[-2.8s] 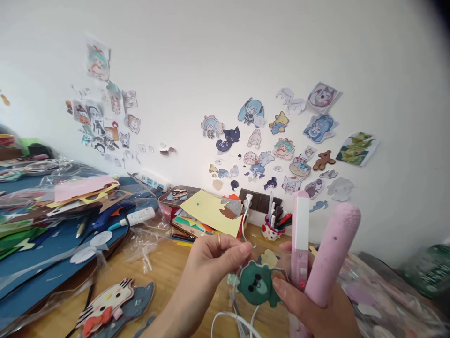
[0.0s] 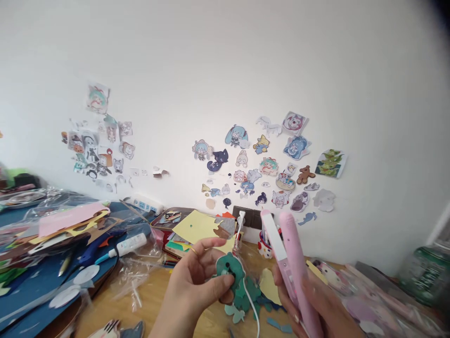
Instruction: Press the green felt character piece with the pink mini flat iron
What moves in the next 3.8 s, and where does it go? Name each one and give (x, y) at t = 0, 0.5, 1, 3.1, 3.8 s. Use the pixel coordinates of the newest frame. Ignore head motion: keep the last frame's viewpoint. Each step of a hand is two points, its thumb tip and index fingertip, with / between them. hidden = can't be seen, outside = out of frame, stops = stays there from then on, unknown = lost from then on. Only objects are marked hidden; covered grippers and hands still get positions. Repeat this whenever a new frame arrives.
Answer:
green felt bear character: (229, 269) (233, 275) (236, 277) (229, 267) (239, 279)
pink mini flat iron: hidden hidden (268, 288) (279, 283) (291, 281)
left hand: (237, 273)/(224, 245) (234, 271)/(214, 243) (237, 271)/(224, 258) (227, 260)/(216, 254) (237, 271)/(234, 257)

